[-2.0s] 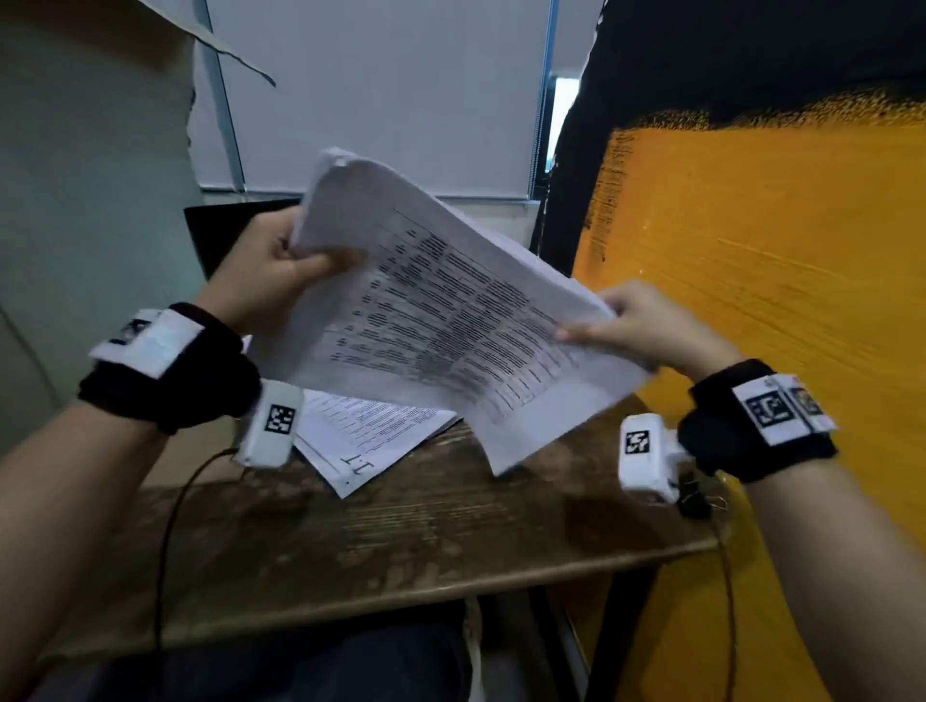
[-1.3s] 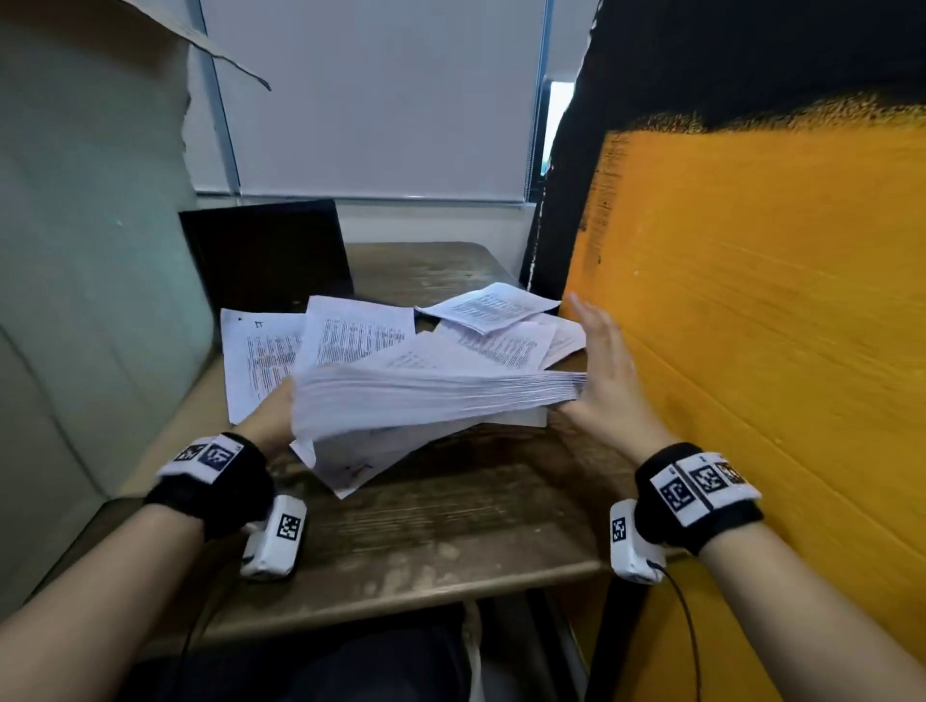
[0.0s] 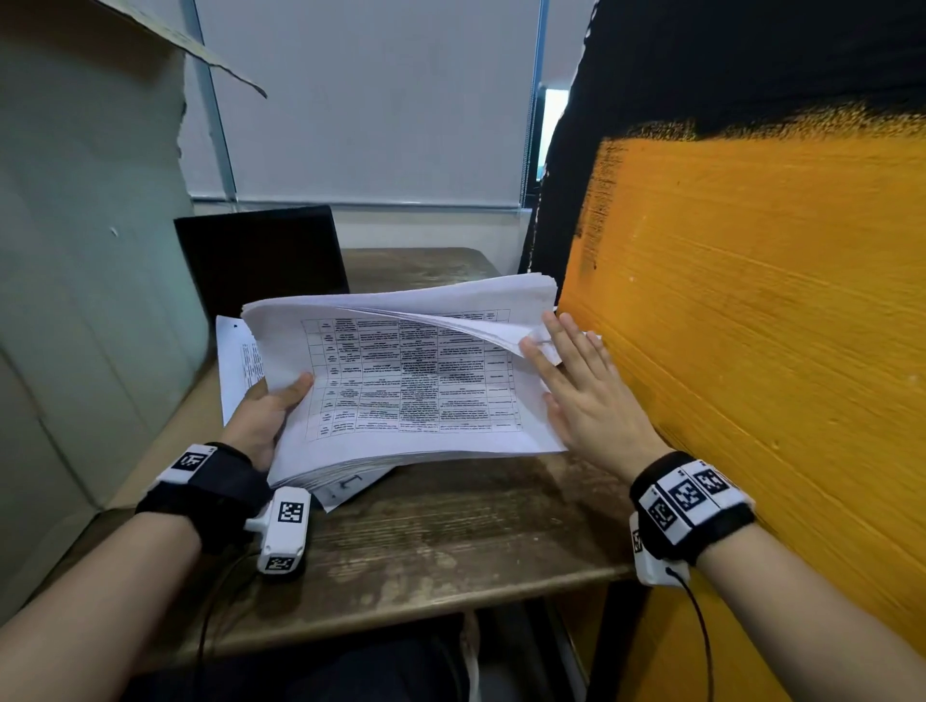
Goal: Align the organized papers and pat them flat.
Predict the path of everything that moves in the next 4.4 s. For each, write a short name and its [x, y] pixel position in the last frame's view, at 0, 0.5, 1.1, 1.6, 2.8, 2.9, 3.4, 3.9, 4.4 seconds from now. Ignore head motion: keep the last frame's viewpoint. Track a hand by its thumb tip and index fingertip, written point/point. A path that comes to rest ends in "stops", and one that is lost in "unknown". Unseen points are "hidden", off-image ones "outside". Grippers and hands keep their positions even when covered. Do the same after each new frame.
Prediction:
thick stack of printed papers: [409, 376] [410, 400] [425, 394] [429, 394] [366, 392] [348, 402] [227, 514] [194, 501] [194, 501]
left hand: [314, 375]/[315, 369] [315, 376]/[323, 370] [316, 369]/[325, 365] [349, 387]/[352, 375] [290, 387]/[304, 356] [272, 390]/[285, 361] [232, 265]/[223, 248] [341, 328]/[344, 329] [316, 352]/[314, 347]
right hand: [553, 393]/[532, 336] [526, 374]/[526, 334] [531, 360]/[528, 359] [507, 408]/[504, 377] [437, 393]/[419, 395] [390, 391]/[384, 393] [272, 478]/[284, 476] [459, 394]/[476, 400] [437, 417]/[431, 408]

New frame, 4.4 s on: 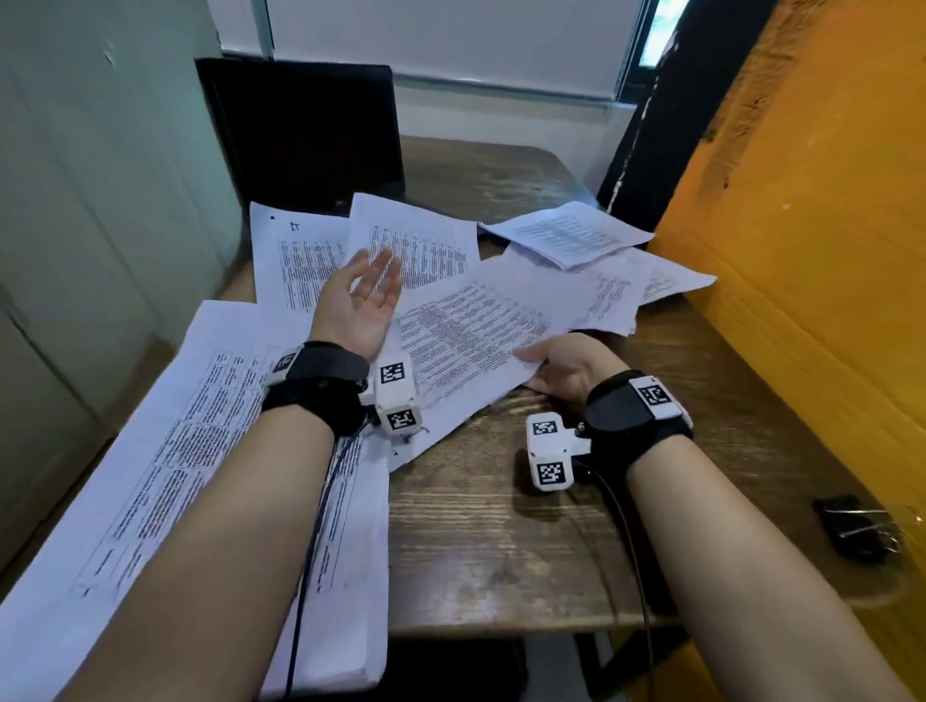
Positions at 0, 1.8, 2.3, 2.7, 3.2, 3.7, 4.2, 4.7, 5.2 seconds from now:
loose bundle of printed papers: [449, 362] [475, 306] [454, 291] [460, 304] [450, 311] [471, 345] [494, 324] [479, 279] [472, 312]
printed sheet: [466, 336] [787, 276] [678, 261] [631, 277] [565, 296] [502, 313] [492, 313] hidden hidden
printed sheet: [593, 294] [593, 294] [593, 294] [593, 294] [593, 294] [593, 294] [593, 294] [612, 297] [704, 165]
left hand: [376, 262]/[372, 255] [419, 327]/[431, 311] [400, 308]/[402, 284] [413, 320]/[412, 304] [425, 323]/[434, 305] [410, 294]/[427, 308] [445, 337]/[452, 335] [430, 321]/[435, 321] [415, 314]/[397, 270]
right hand: [515, 361]/[511, 350] [691, 272]/[663, 242] [601, 288]/[570, 267] [561, 318]/[548, 302] [548, 352]/[536, 323] [529, 356]/[552, 363] [552, 334]/[546, 332] [626, 342]/[618, 335] [686, 301]/[704, 280]

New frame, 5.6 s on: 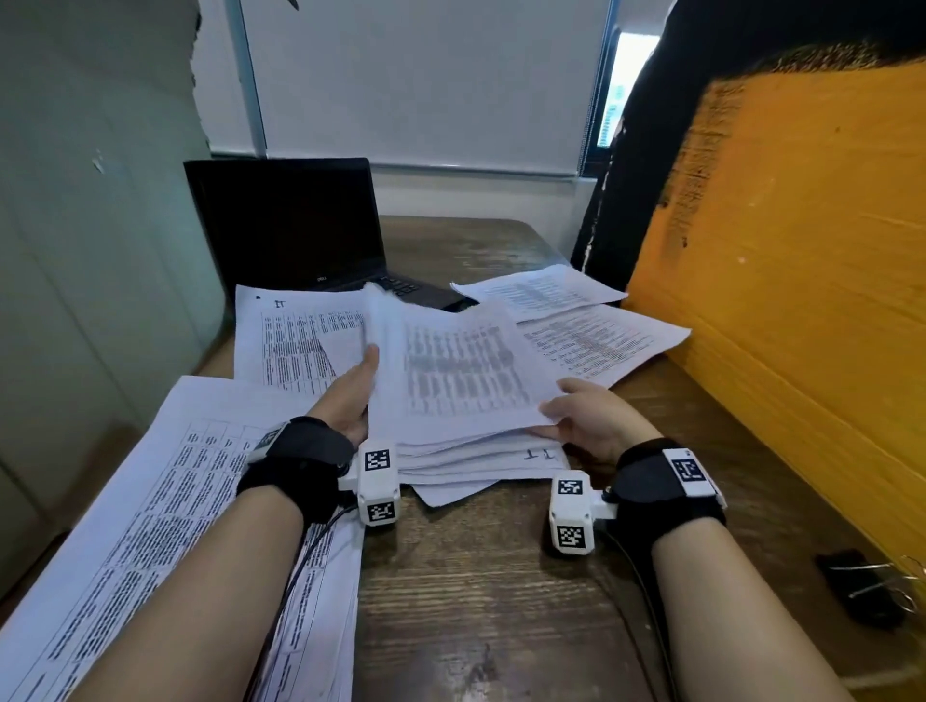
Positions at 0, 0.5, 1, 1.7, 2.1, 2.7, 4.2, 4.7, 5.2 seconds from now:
loose bundle of printed papers: [460, 391] [424, 333] [446, 354] [437, 376] [449, 385] [422, 328] [503, 392] [486, 391] [488, 390]
printed sheet: [608, 342] [607, 341] [626, 342] [518, 365] [455, 370] hidden hidden hidden hidden
printed sheet marked IT: [289, 344] [289, 344] [289, 344] [289, 344] [289, 344] [289, 344] [289, 344] [343, 342] [490, 208]
left hand: [390, 357]/[405, 363] [379, 371]/[346, 370] [389, 382]/[383, 362] [387, 392]/[388, 362] [400, 387]/[397, 378] [382, 367]/[388, 367] [459, 376]/[457, 383] [298, 365]/[273, 335] [420, 149]/[426, 140]
right hand: [538, 411]/[530, 391] [578, 367]/[590, 363] [672, 360]/[669, 374] [545, 416]/[554, 406] [523, 414]/[518, 420] [569, 376]/[562, 376] [547, 399]/[548, 396] [556, 420]/[545, 406] [557, 417]/[545, 402]

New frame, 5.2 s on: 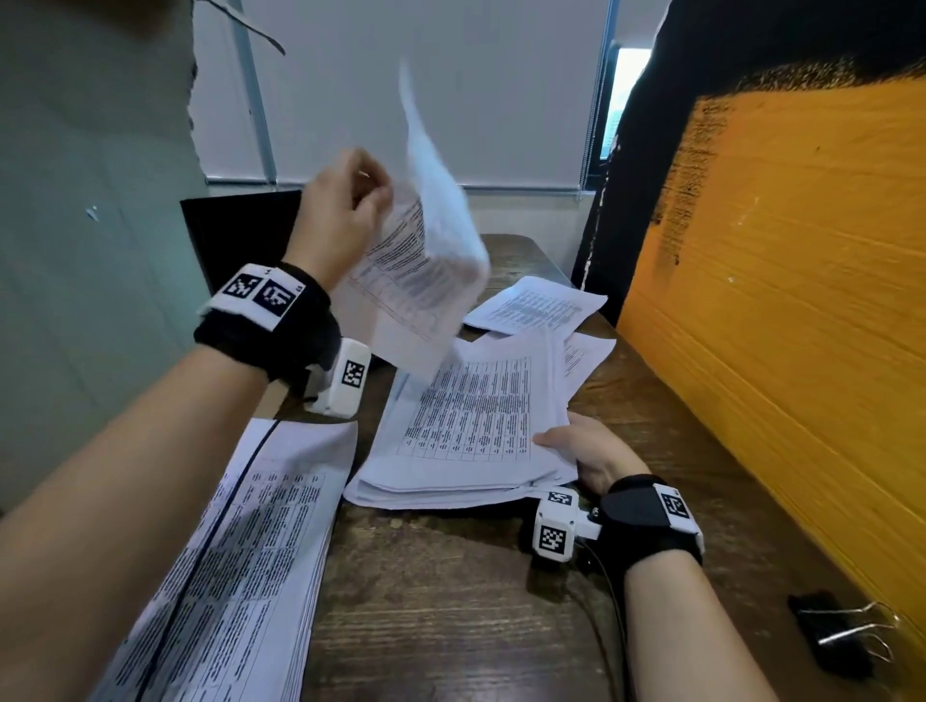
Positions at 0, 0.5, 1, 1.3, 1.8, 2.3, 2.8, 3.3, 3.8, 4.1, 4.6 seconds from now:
loose bundle of printed papers: [466, 417] [478, 426] [474, 379] [407, 341] [333, 341] [327, 343] [355, 346] [388, 355] [462, 431] [486, 397] [540, 288]
printed sheet marked IT: [420, 261] [479, 419] [468, 377] hidden hidden hidden hidden hidden hidden hidden hidden
printed sheet: [537, 307] [537, 307] [537, 307] [537, 307] [537, 307] [537, 307] [515, 363] [527, 266] [482, 410] hidden hidden
printed sheet: [583, 356] [583, 356] [583, 356] [583, 356] [473, 373] [499, 374] [515, 419] hidden hidden hidden hidden
left hand: [382, 191]/[387, 183] [414, 401]/[378, 376] [414, 386]/[425, 386] [373, 384]/[398, 383] [356, 381]/[363, 368] [368, 388]/[367, 375] [363, 386]/[375, 379] [376, 398]/[376, 392] [389, 379]/[417, 399] [415, 422]/[422, 384] [450, 299]/[426, 277]
right hand: [534, 444]/[524, 428] [545, 400]/[532, 407] [523, 409]/[509, 399] [578, 386]/[573, 385] [470, 420]/[468, 353] [525, 356]/[532, 353] [475, 442]/[486, 381] [559, 303]/[540, 295] [493, 440]/[482, 417] [542, 406]/[542, 403] [567, 348]/[570, 315]

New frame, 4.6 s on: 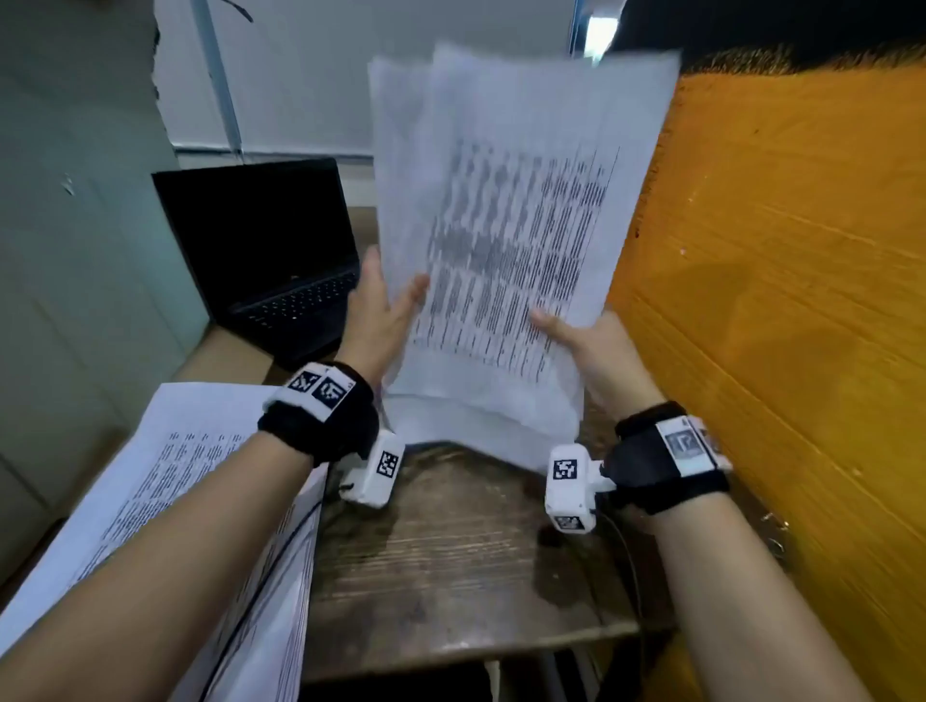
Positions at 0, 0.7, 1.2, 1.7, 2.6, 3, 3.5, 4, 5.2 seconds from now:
thick stack of printed papers: [166, 492] [166, 492] [166, 492] [166, 492] [166, 492] [166, 492] [166, 492] [246, 512] [408, 470]
loose bundle of printed papers: [506, 261] [501, 238] [538, 309] [526, 368] [499, 398] [492, 403] [469, 340] [418, 366] hidden
left hand: [426, 271]/[404, 250] [381, 191]/[376, 192] [397, 354]/[411, 344] [349, 341]/[349, 294] [394, 402]/[405, 387] [373, 416]/[395, 407] [373, 364]/[371, 353] [201, 392]/[208, 397] [303, 465]/[313, 481]
right hand: [530, 313]/[533, 285] [554, 222]/[561, 195] [570, 353]/[559, 339] [646, 386]/[643, 359] [622, 368]/[574, 290] [628, 340]/[634, 341] [641, 343]/[696, 320] [465, 431]/[454, 391] [467, 489]/[460, 460]

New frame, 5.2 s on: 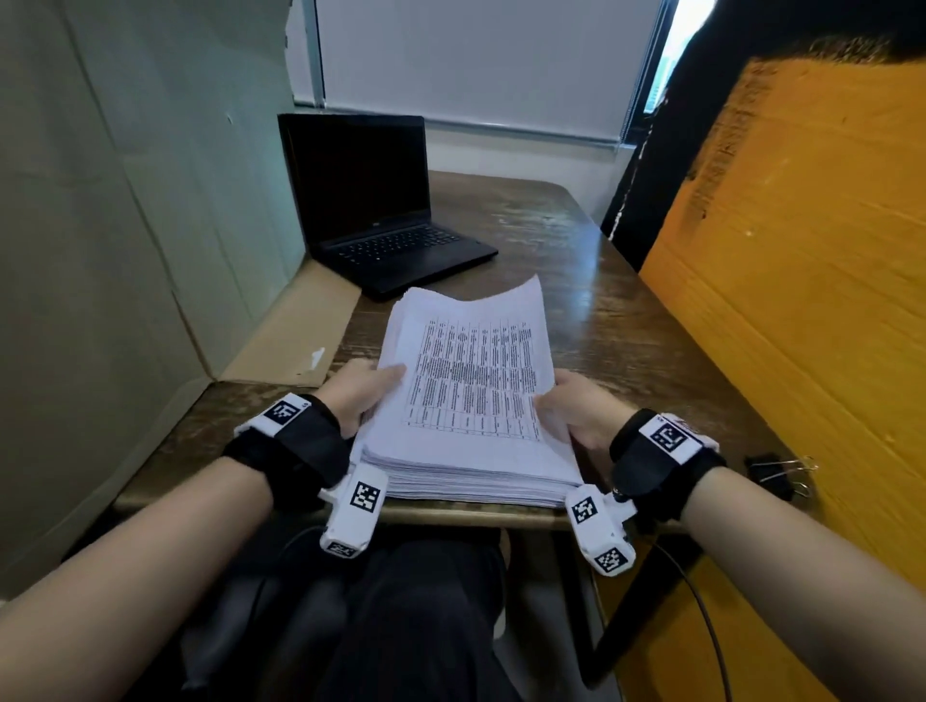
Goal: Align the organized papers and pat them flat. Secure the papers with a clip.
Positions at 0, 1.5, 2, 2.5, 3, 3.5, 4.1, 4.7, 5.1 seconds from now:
thick stack of printed papers: [472, 398] [553, 307] [561, 257] [551, 302] [550, 319] [553, 335] [560, 349] [565, 353] [554, 358]
left hand: [405, 366]/[409, 382] [463, 341]/[472, 330] [418, 245]/[414, 223] [402, 266]/[407, 255] [428, 270]/[439, 301] [421, 271]/[481, 284] [442, 311]/[459, 301] [463, 326]/[475, 315] [484, 302]/[505, 319]
right hand: [534, 407]/[526, 387] [608, 315]/[615, 303] [674, 305]/[682, 291] [686, 314]/[695, 311] [652, 306]/[643, 310] [641, 368]/[627, 360] [639, 384]/[624, 375] [638, 392]/[628, 378] [629, 392]/[621, 378]

